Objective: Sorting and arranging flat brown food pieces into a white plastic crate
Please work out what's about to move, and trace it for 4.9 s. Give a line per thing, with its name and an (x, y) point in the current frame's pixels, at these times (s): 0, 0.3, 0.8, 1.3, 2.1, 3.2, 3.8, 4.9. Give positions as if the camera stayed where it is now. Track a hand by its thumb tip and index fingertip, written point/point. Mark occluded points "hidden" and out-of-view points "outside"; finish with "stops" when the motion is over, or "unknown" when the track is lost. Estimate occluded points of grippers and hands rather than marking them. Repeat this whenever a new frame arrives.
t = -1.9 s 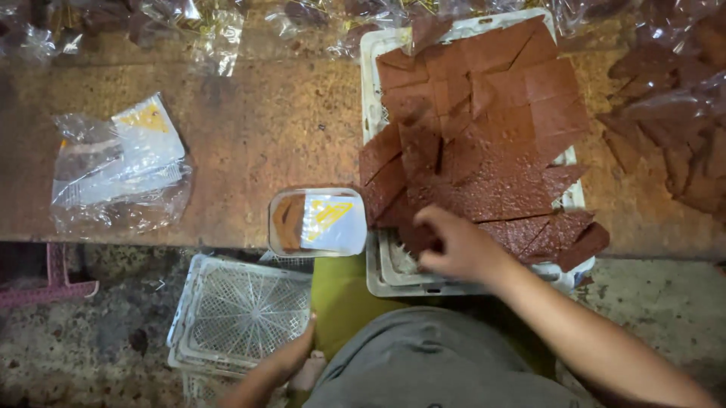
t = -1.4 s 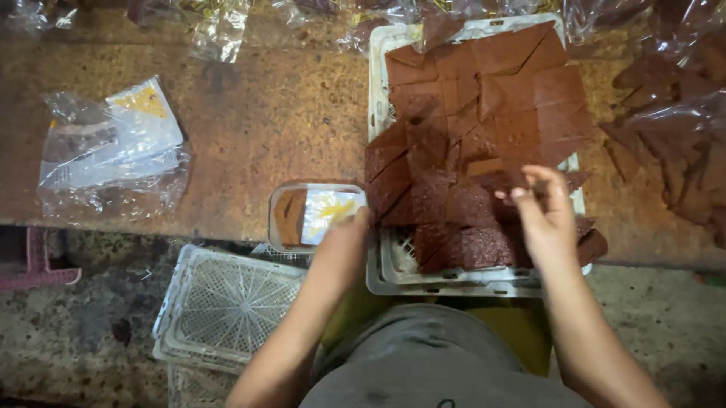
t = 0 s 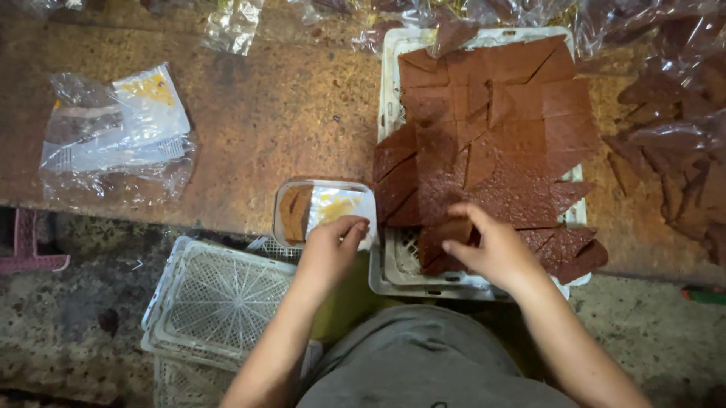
brown cake wedge: (446, 236) (396, 227) (395, 222) (428, 210) hidden hidden hidden hidden
brown cake wedge: hidden hidden hidden hidden hidden hidden (453, 185) (421, 212)
clear plastic wrapper: (338, 212) (391, 183) (372, 200) (412, 202) hidden hidden hidden hidden
clear plastic wrapper: hidden hidden hidden hidden hidden (337, 213) (389, 180) (397, 192)
left hand: (363, 226)/(368, 224) (385, 238)/(400, 194) (370, 209)/(401, 191) (419, 284)/(455, 240) (359, 229)/(376, 197) (359, 231)/(359, 222) (398, 216)/(407, 182) (406, 233)/(420, 188)
right hand: (445, 250)/(448, 213) (419, 250)/(388, 220) (404, 246)/(390, 226) (436, 216)/(436, 186) (425, 175)/(437, 155) (454, 191)/(452, 163) (470, 204)/(467, 188) (437, 235)/(429, 210)

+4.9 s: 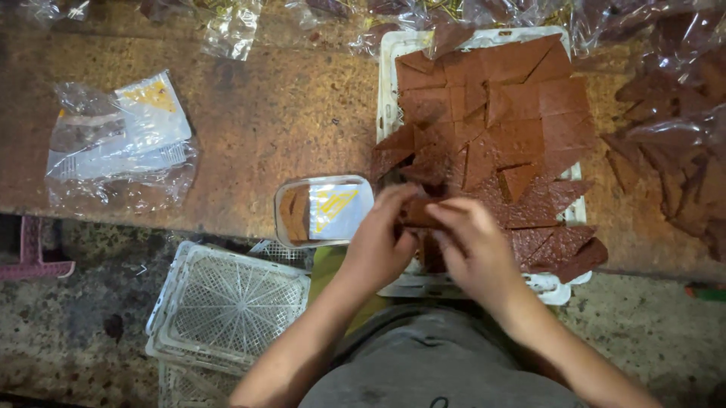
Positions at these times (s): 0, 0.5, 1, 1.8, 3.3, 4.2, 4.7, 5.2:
brown cake wedge: (421, 212) (442, 209) hidden hidden hidden hidden hidden hidden
brown cake wedge: hidden hidden (430, 165) (452, 210) hidden hidden hidden hidden
brown cake wedge: (392, 148) (392, 148) (392, 148) (392, 148) (394, 151) (394, 145) (385, 208) hidden
clear plastic wrapper: (397, 193) (406, 173) hidden hidden hidden hidden hidden hidden
clear plastic wrapper: hidden hidden (343, 203) (446, 203) hidden hidden hidden hidden
left hand: (406, 234)/(419, 189) (422, 264)/(454, 223) (376, 224)/(370, 222) (456, 277)/(487, 250) (375, 223)/(372, 224) (373, 231)/(371, 226) (373, 227)/(381, 190) (386, 228)/(372, 213)
right hand: (437, 235)/(429, 210) (451, 206)/(453, 178) (469, 156)/(459, 150) (462, 228)/(466, 197) (391, 180)/(380, 170) (411, 154)/(392, 137) (408, 220)/(379, 203) (453, 278)/(423, 241)

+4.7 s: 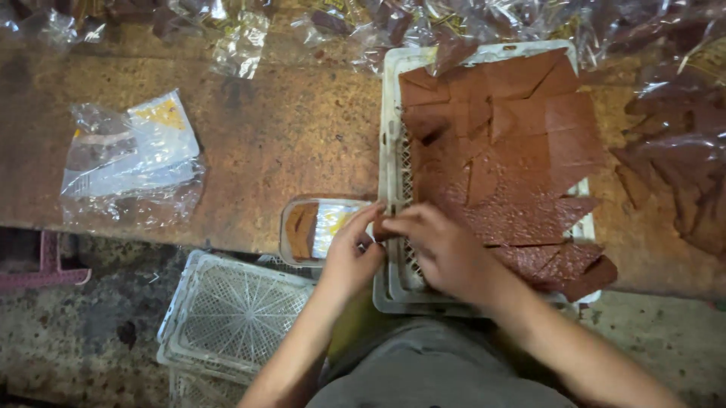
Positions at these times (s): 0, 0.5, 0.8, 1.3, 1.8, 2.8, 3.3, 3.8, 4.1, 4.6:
square brown cake piece: hidden (456, 280) (510, 257) (698, 251) (698, 251) (698, 251) (698, 251) hidden hidden hidden
brown cake offcuts: (573, 267) (573, 267) (573, 267) (573, 267) (561, 259) (688, 243) (688, 243) hidden hidden hidden
square brown cake piece: hidden hidden hidden (498, 274) (498, 274) (476, 269) (483, 265) (625, 178) (629, 173) (629, 173)
row of brown cake pieces: hidden hidden hidden hidden hidden hidden hidden (482, 230) (457, 227) (472, 235)
left hand: (376, 244)/(384, 207) (389, 245)/(376, 229) (371, 248)/(370, 247) stops
right hand: (410, 240)/(380, 223) (457, 296)/(427, 257) (496, 269)/(491, 220) (671, 274)/(694, 271) (530, 263)/(582, 225) (498, 270)/(453, 253) (501, 266)/(468, 258) (594, 194)/(635, 156) (472, 258)/(468, 214) (434, 263)/(440, 215)

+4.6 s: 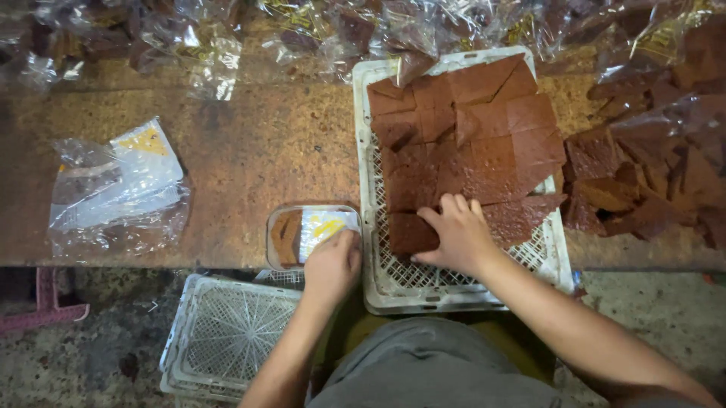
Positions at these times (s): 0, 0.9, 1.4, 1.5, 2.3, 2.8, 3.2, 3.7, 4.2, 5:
row of brown cake pieces: (454, 229) (494, 230) (573, 183) (646, 178) (666, 173) stops
brown cake wedge: hidden hidden hidden (543, 187) (538, 201) (422, 248) hidden hidden hidden hidden
brown cake wedge: hidden hidden hidden hidden hidden hidden hidden (393, 213) (427, 223) hidden
clear plastic wrapper: hidden hidden (331, 229) (327, 225) (325, 231) (387, 223) hidden hidden hidden hidden
clear plastic wrapper: hidden hidden hidden hidden hidden hidden (335, 230) (340, 223) (401, 216) hidden
left hand: (355, 249)/(354, 246) (353, 249)/(353, 247) (345, 243)/(352, 236) (341, 238)/(334, 242) (335, 251)/(337, 244) (408, 257)/(426, 224) (354, 253)/(357, 242) (346, 245)/(359, 228) (375, 262)/(389, 237) (358, 255)/(367, 227)
right hand: (419, 260)/(421, 213) (498, 260)/(486, 210) (560, 191)/(565, 179) (657, 181)/(661, 180) (545, 191)/(574, 194) (431, 267)/(419, 242) (494, 175)/(509, 133) (406, 231)/(408, 206) (440, 221)/(425, 215) (437, 211)/(452, 204)

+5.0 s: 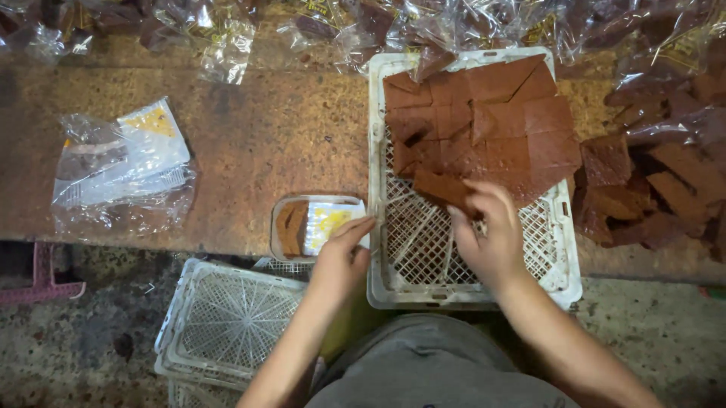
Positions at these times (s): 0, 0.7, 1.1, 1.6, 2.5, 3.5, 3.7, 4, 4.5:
brown cake wedge: (442, 189) (423, 236) hidden hidden hidden hidden hidden hidden hidden
brown cake wedge: hidden hidden (415, 227) (388, 227) hidden hidden hidden hidden hidden
brown cake wedge: hidden hidden hidden hidden hidden (469, 197) (458, 236) (415, 239) (457, 130)
clear plastic wrapper: (340, 223) (395, 211) hidden hidden hidden hidden hidden hidden hidden
clear plastic wrapper: hidden hidden hidden hidden hidden (336, 223) (337, 218) (386, 213) (449, 112)
left hand: (365, 248)/(376, 220) (409, 270)/(434, 222) (366, 246)/(366, 241) (375, 243)/(382, 203) (338, 238)/(346, 199) (360, 238)/(361, 243) (366, 241)/(370, 229) (412, 245)/(422, 210) (370, 236)/(362, 217)
right hand: (449, 207)/(465, 201) (422, 264)/(422, 259) (403, 244)/(397, 231) (406, 250)/(385, 222) (386, 255)/(390, 231) (463, 212)/(472, 194) (454, 252)/(467, 237) (435, 265)/(413, 230) (494, 203)/(490, 158)

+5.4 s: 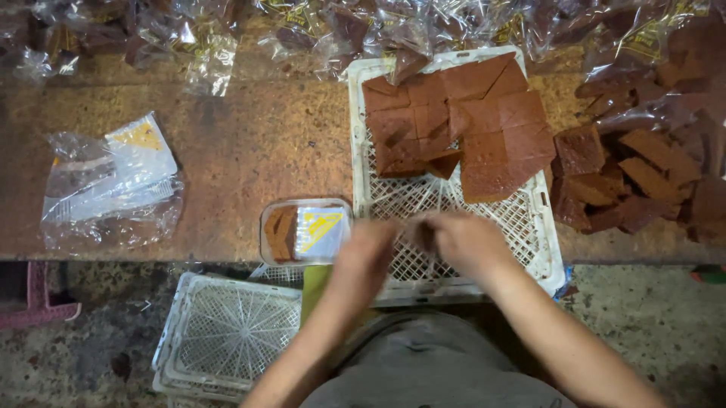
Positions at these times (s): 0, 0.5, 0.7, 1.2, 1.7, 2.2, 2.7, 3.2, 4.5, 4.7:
brown cake wedge: (485, 184) (492, 199) (464, 226) (429, 246) hidden hidden hidden hidden hidden hidden
brown cake wedge: hidden hidden (474, 206) (474, 206) (490, 205) (428, 240) hidden hidden hidden hidden
brown cake wedge: hidden (525, 169) (525, 169) (525, 169) (525, 169) (525, 169) (522, 162) (413, 207) hidden hidden
brown cake wedge: (445, 165) (445, 165) (445, 165) (445, 165) (445, 165) (445, 165) (445, 165) (445, 165) (397, 228) (425, 115)
clear plastic wrapper: hidden (322, 221) (327, 222) (414, 244) hidden hidden hidden hidden hidden hidden
clear plastic wrapper: hidden hidden hidden hidden (322, 222) (405, 229) hidden hidden hidden hidden
clear plastic wrapper: hidden hidden hidden hidden hidden hidden (323, 223) (400, 198) hidden hidden
clear plastic wrapper: hidden hidden hidden hidden hidden hidden hidden hidden (381, 220) (413, 101)
left hand: (388, 244)/(400, 229) (338, 244)/(341, 239) (354, 242)/(357, 229) (389, 257)/(404, 236) (342, 244)/(345, 236) (422, 272)/(441, 248) (351, 243)/(353, 240) (419, 262)/(445, 226) (410, 266)/(429, 234) (364, 243)/(362, 220)
right hand: (439, 233)/(425, 224) (480, 216)/(497, 213) (463, 245)/(478, 228) (452, 256)/(433, 242) (478, 216)/(494, 193) (425, 239)/(407, 226) (522, 196)/(506, 178) (424, 216)/(431, 202) (395, 226)/(396, 181) (452, 159)/(467, 98)

